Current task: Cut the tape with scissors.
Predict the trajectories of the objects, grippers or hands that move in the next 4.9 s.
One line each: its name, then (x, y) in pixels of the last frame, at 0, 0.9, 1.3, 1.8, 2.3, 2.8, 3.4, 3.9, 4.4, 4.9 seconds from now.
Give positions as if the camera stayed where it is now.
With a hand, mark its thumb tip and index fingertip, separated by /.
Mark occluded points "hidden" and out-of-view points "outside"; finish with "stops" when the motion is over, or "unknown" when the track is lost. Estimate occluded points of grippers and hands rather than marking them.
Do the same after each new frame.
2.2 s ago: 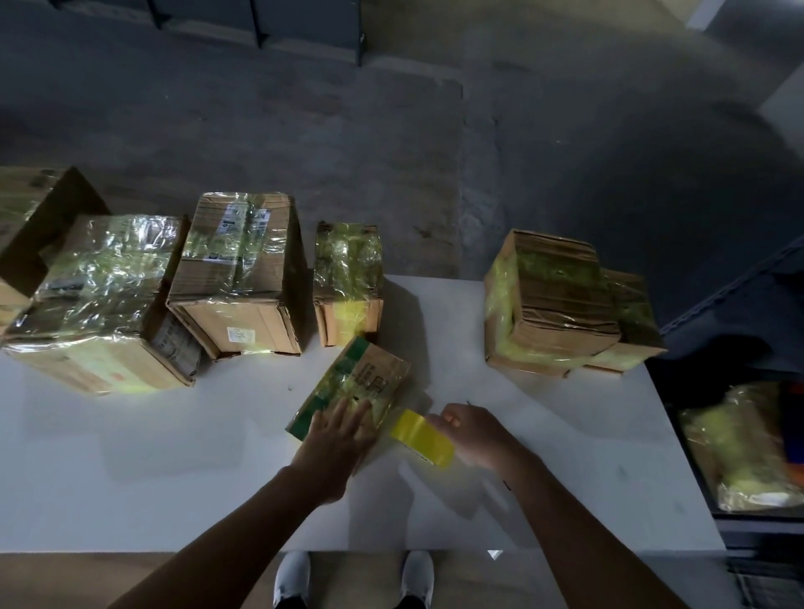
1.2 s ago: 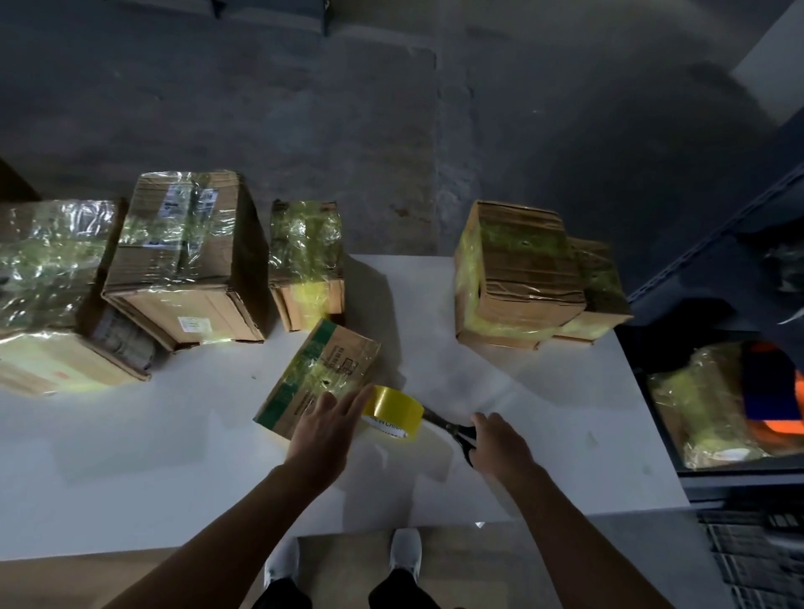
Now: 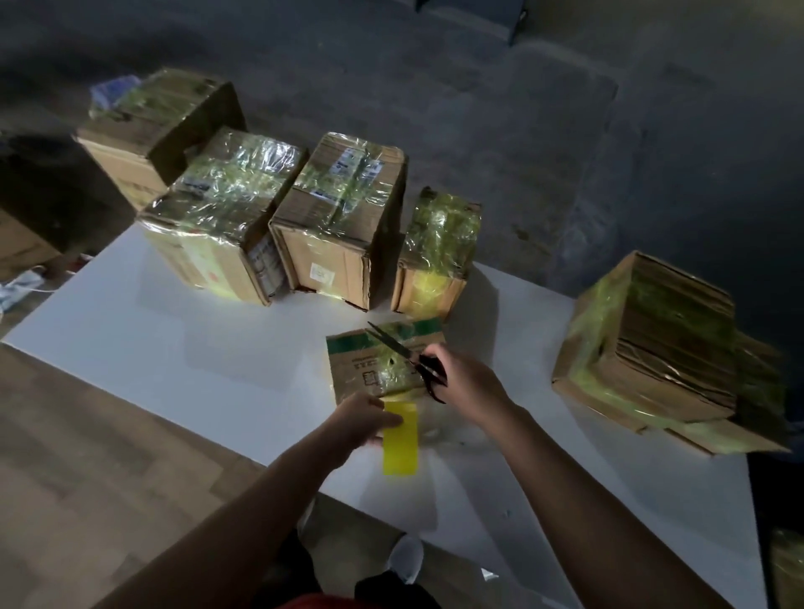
small cardboard box with green stripe: (383, 360) (387, 358) (417, 364) (422, 375) (427, 380) (431, 379) (437, 386) (442, 385) (444, 385) (443, 402)
yellow tape roll: (401, 437) (394, 455) (396, 461) (390, 461) stops
black-handled scissors: (415, 360) (407, 361) (450, 416) (495, 442) (467, 448) (456, 436) (459, 449) stops
left hand: (399, 420)/(393, 419) (390, 433)/(369, 393) (397, 439)/(374, 385) (394, 440)/(375, 383) (398, 443)/(385, 394) (401, 445)/(391, 393) (398, 447)/(389, 395) (399, 449)/(393, 390) (398, 447)/(397, 387) (398, 447)/(400, 382)
right hand: (428, 381)/(423, 355) (409, 389)/(417, 354) (464, 427)/(446, 418) (496, 433)/(491, 456) (465, 458)/(467, 464) (452, 445)/(455, 449) (461, 462)/(455, 460) (456, 459)/(454, 450) (459, 458)/(455, 452) (453, 454)/(447, 456)

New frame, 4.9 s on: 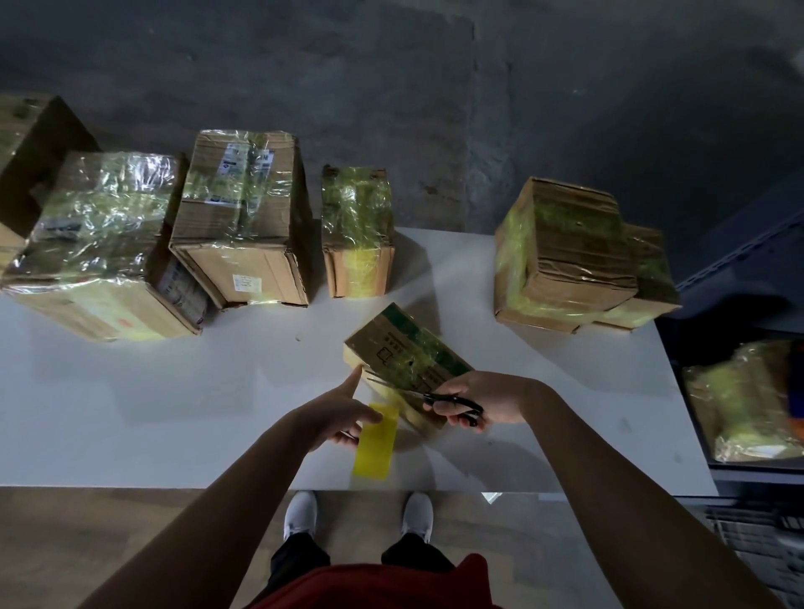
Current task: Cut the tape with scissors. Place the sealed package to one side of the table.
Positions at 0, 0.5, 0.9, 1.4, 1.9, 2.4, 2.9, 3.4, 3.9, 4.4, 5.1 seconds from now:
small cardboard box with green stripe: (408, 365) (408, 369) (405, 369) (409, 371) (400, 353) (400, 353) (400, 353) (400, 353) (392, 347) (362, 371) (341, 376)
yellow tape roll: (376, 441) (373, 440) (372, 437) (367, 443) (360, 435) (378, 404) (486, 402) (488, 401) (481, 373) stops
black-handled scissors: (432, 398) (429, 400) (421, 404) (432, 417) (459, 395) (443, 359) (524, 383) (529, 375) (520, 390) stops
left hand: (380, 420)/(362, 362) (379, 418)/(364, 358) (378, 416)/(361, 347) (377, 427)/(371, 355) (368, 419)/(361, 360) (374, 387)/(371, 372) (469, 386)/(476, 380) (467, 380)/(475, 379) (379, 355)/(394, 318) (368, 414)/(361, 355) (361, 431)/(363, 391)
right hand: (432, 407)/(427, 411) (425, 410)/(430, 417) (415, 414)/(422, 421) (425, 428)/(428, 425) (442, 406)/(452, 391) (434, 379)/(448, 359) (516, 393)/(535, 389) (515, 396)/(520, 397) (509, 356)/(521, 358) (419, 357)/(425, 357) (401, 369)/(400, 339)

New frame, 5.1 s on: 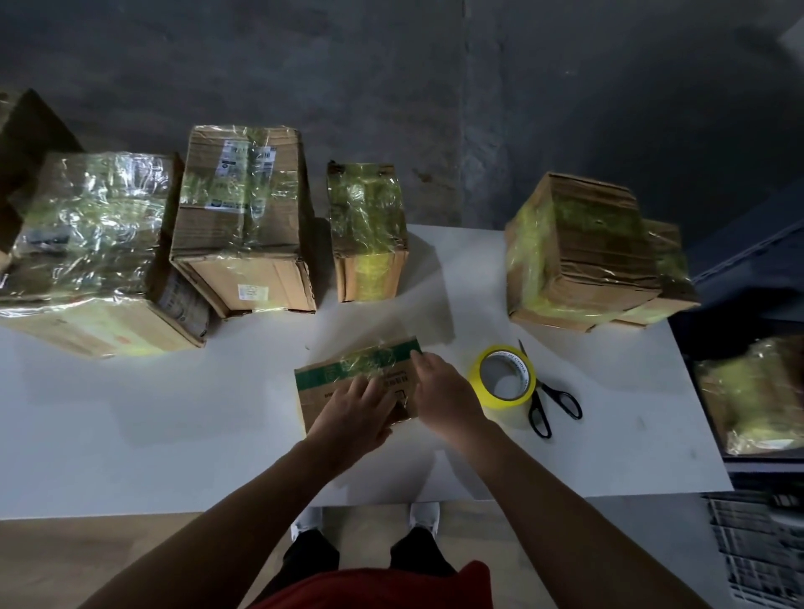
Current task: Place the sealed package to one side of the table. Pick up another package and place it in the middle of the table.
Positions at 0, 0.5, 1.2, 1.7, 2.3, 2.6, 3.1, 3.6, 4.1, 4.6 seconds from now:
small cardboard box with green stripe: (359, 389) (361, 399) (366, 420) (384, 398) (407, 371) (429, 356) (468, 289) (471, 263) stops
narrow cardboard box covered in yellow tape: (368, 230) (368, 230) (368, 230) (368, 230) (368, 230) (368, 230) (368, 230) (368, 230) (372, 219) (379, 249)
left hand: (379, 443)/(379, 402) (372, 396)/(352, 351) (340, 391)/(332, 423) (382, 382)/(374, 389) (387, 349)/(388, 367) (407, 336)/(409, 342) (446, 294)/(442, 301) (467, 291)/(478, 281) (377, 264)/(375, 246) (360, 265)/(345, 253)
right hand: (420, 378)/(416, 345) (396, 412)/(411, 347) (391, 399)/(392, 393) (394, 373)/(405, 354) (419, 342)/(409, 357) (456, 324)/(446, 348) (494, 285)/(495, 306) (494, 281)/(499, 273) (402, 216)/(407, 205) (392, 243)/(399, 247)

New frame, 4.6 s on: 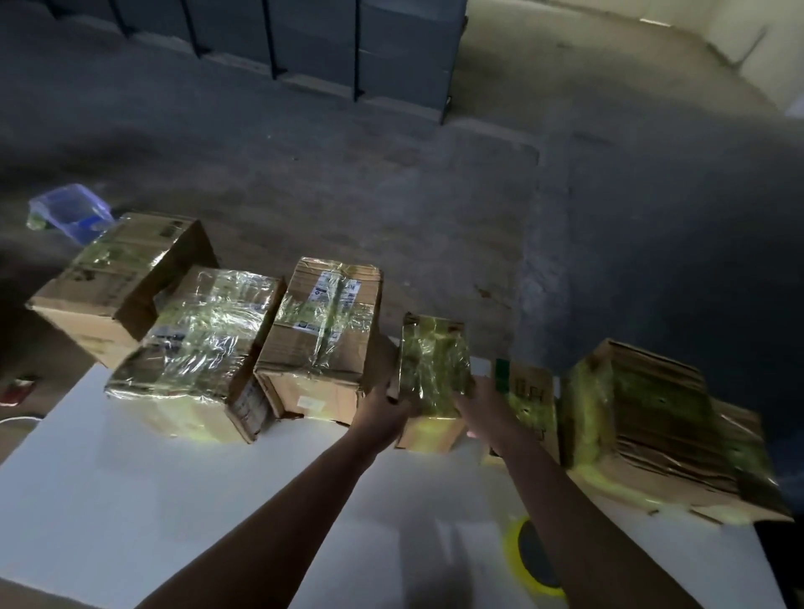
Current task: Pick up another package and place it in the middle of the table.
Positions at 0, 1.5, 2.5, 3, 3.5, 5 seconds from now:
narrow cardboard box covered in yellow tape: (432, 380) (438, 534) (401, 516) (405, 512) (386, 510) (384, 525)
left hand: (413, 401)/(401, 384) (442, 557)/(421, 509) (362, 522)/(365, 526) (354, 510)/(359, 463) (361, 494)/(350, 476) (350, 510)/(349, 520)
right hand: (446, 382)/(452, 384) (475, 529)/(479, 546) (430, 523)/(437, 561) (416, 504)/(459, 491) (401, 495)/(431, 488) (415, 519)/(428, 508)

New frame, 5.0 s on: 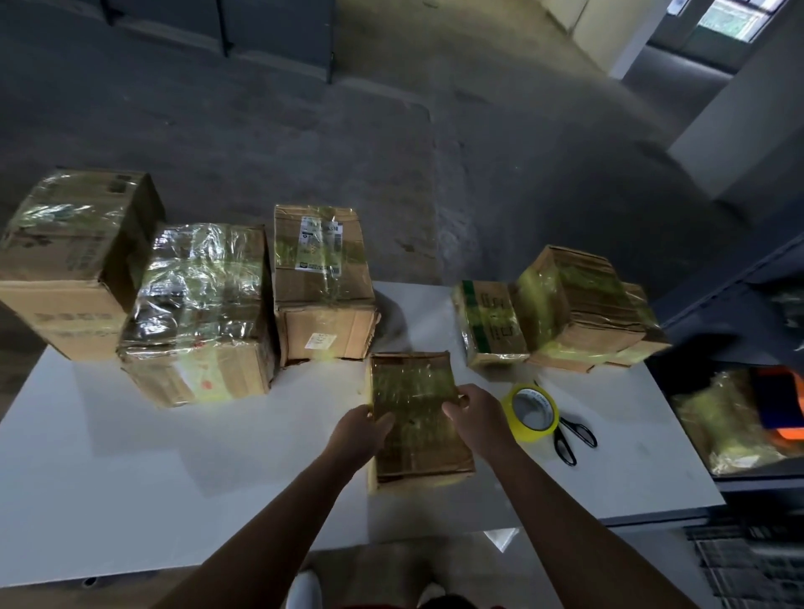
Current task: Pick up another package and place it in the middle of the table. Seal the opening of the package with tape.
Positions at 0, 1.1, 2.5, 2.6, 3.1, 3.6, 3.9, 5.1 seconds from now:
yellow tape roll: (530, 412) (524, 417) (450, 362) (451, 363) (459, 371) (452, 393) (449, 404) (435, 414)
narrow cardboard box covered in yellow tape: (418, 418) (445, 408) (440, 418) (440, 418) (440, 418) (440, 418) (440, 418) (431, 413)
left hand: (391, 412)/(389, 423) (458, 412)/(461, 404) (444, 344)/(442, 342) (442, 347)/(440, 346) (416, 356)/(418, 362) (399, 384)/(396, 399) (393, 399)/(389, 416) (392, 409)/(387, 435)
right hand: (445, 404)/(450, 396) (522, 395)/(526, 409) (485, 367)/(472, 351) (486, 365)/(471, 348) (472, 359)/(462, 356) (448, 367)/(448, 379) (432, 378)/(444, 392) (412, 383)/(434, 397)

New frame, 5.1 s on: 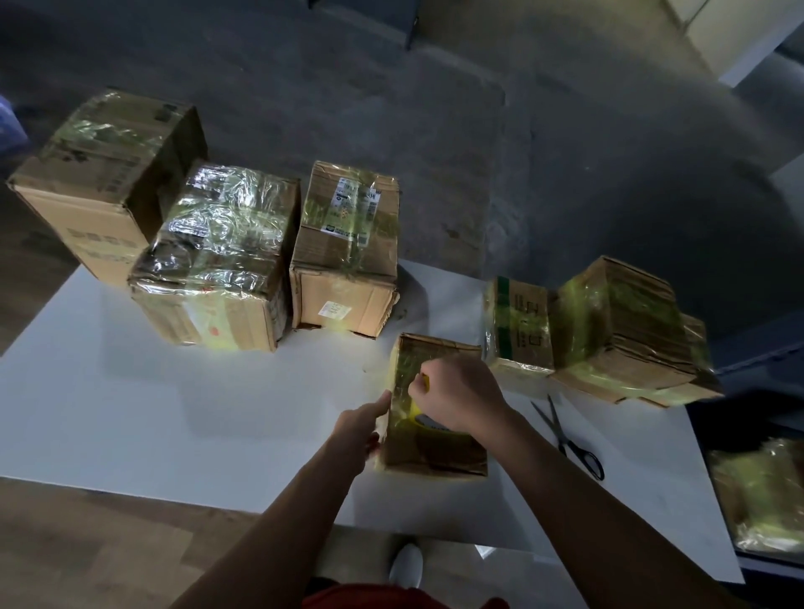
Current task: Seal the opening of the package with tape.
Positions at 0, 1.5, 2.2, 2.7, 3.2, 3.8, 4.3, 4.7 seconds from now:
yellow tape roll: (436, 411) (483, 403) (503, 413) (531, 417) (517, 434) (516, 420) (492, 395) (486, 396)
left hand: (393, 395)/(383, 420) (430, 419)/(427, 383) (477, 449)/(453, 387) (485, 464)/(446, 394) (487, 486)/(481, 406) (484, 458)/(494, 419) (446, 483)/(431, 428) (456, 463)/(430, 392)
right hand: (416, 374)/(437, 394) (469, 370)/(485, 388) (480, 375)/(517, 400) (520, 387)/(556, 413) (507, 409)/(533, 430) (515, 396)/(525, 413) (485, 358)/(509, 388) (469, 351)/(496, 381)

